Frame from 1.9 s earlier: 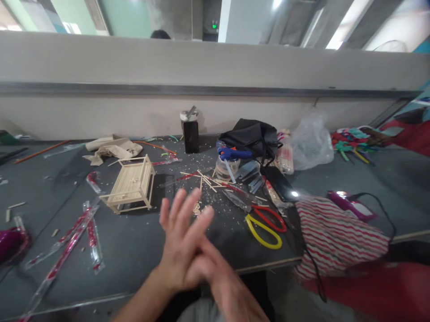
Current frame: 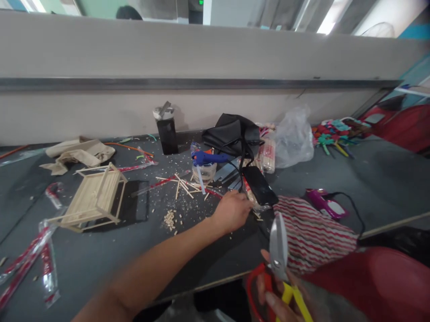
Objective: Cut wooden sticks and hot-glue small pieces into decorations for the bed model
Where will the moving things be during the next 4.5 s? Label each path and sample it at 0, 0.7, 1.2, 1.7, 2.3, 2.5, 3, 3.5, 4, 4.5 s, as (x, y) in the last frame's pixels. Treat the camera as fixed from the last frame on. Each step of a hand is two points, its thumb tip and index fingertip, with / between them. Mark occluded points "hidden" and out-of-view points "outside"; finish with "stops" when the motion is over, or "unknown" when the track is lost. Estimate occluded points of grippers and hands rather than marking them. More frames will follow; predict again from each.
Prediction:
red and yellow scissors: (279, 273) (254, 265) (235, 259) (187, 285) (173, 298) (169, 299) (177, 295) (181, 288) (184, 287) (186, 284)
short wooden stick: hidden hidden (179, 224) (160, 235) (167, 258) (171, 261) (176, 262) (179, 255) (178, 256) (183, 255)
left hand: (250, 209)/(250, 211) (274, 233)/(271, 230) (179, 225)/(184, 223) (159, 242)/(164, 231) (164, 266)/(175, 260) (167, 268)/(179, 262) (173, 269)/(183, 266) (177, 258)/(185, 255) (177, 257)/(184, 255) (181, 255)/(188, 256)

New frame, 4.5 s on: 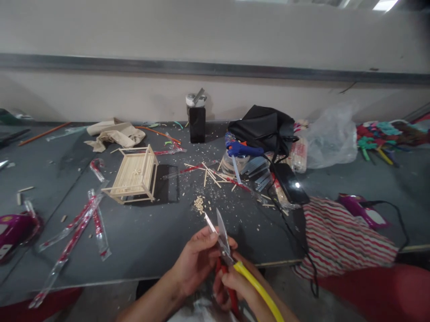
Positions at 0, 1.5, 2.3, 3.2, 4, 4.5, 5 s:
red and yellow scissors: (230, 259) (244, 247) (237, 250) (232, 260) (231, 260) (232, 261) (228, 265)
short wooden stick: (218, 235) (205, 223) (201, 217) (201, 215) (210, 224) (212, 226) (211, 229)
left hand: (217, 235)/(223, 237) (207, 221)/(212, 219) (199, 223)/(202, 219) (200, 215)/(203, 213) (212, 224)/(209, 227) (210, 224)/(209, 222) (212, 230)/(218, 237)
right hand: (218, 272)/(218, 273) (231, 249)/(224, 239) (225, 254)/(220, 245) (221, 262)/(213, 249) (216, 262)/(210, 248) (218, 260)/(211, 258) (217, 269)/(207, 262)

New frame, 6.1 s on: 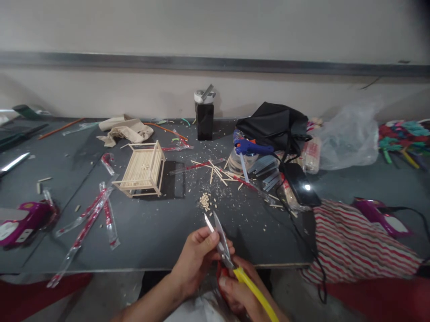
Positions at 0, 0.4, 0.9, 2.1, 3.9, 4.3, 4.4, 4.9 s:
red and yellow scissors: (230, 263) (234, 261) (232, 268) (253, 227) (251, 223) stops
blue hot glue gun: (253, 148) (253, 148) (253, 148) (253, 148) (290, 141) (256, 176) (245, 180) (240, 174)
left hand: (220, 233)/(223, 238) (221, 231)/(226, 239) (219, 234)/(223, 239) (214, 209)/(215, 212) (201, 198)/(208, 199) (207, 204)/(210, 205) (208, 206)/(211, 208) (218, 223)/(218, 223)
right hand: (218, 274)/(218, 274) (226, 272)/(230, 294) (219, 272)/(216, 278) (255, 236)/(253, 216) (271, 152)/(273, 142) (244, 183)/(242, 175) (236, 188)/(235, 181) (234, 179)/(234, 176)

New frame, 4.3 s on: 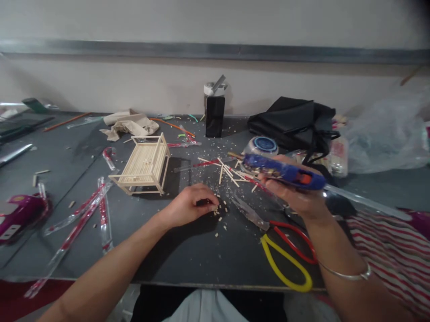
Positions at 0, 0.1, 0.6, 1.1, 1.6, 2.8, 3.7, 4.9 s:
blue hot glue gun: (284, 172) (267, 177) (260, 170) (272, 171) (256, 182) (251, 182) (249, 182) (254, 181)
left hand: (216, 206)/(219, 208) (217, 209)/(221, 211) (229, 230)/(229, 230) (207, 183)/(208, 180) (208, 185)/(208, 179) (205, 183)/(203, 180) stops
right hand: (265, 181)/(262, 172) (254, 188)/(253, 179) (250, 177)/(250, 174) (255, 179)/(253, 177) (245, 191)/(246, 182) (244, 197)/(240, 172) (241, 197)/(239, 175) (247, 197)/(243, 173)

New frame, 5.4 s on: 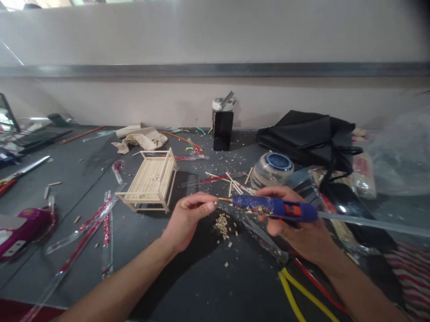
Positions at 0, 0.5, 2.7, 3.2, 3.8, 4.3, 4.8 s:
blue hot glue gun: (275, 208) (267, 208) (287, 161) stops
tiny wooden piece: (216, 203) (215, 203) (209, 198) hidden hidden (206, 198) (209, 200)
small wooden decoration: hidden hidden hidden hidden hidden (202, 172) (166, 174)
left hand: (216, 205)/(215, 202) (216, 205)/(215, 200) (212, 198)/(214, 197) (209, 201)/(208, 191) (211, 203)/(209, 195) (205, 200)/(205, 196) (208, 202)/(208, 199)
right hand: (265, 225)/(259, 195) (259, 224)/(255, 198) (220, 230)/(209, 219) (148, 166)/(144, 174) (146, 157)/(142, 156) (203, 176)/(205, 175) (165, 182)/(164, 174)

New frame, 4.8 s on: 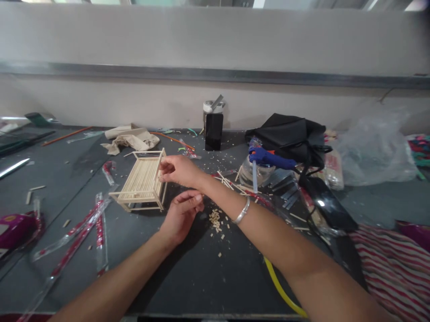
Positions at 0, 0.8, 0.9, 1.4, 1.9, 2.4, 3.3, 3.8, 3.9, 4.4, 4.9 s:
right hand: (160, 181)/(158, 174) (171, 177)/(173, 176) (162, 179)/(166, 177) (193, 177)/(191, 179) (219, 207)/(214, 210) (220, 207)/(215, 213) (217, 186)/(212, 179) (217, 186)/(214, 183) (217, 186)/(211, 181) (218, 186)/(215, 184) (213, 192)/(213, 191)

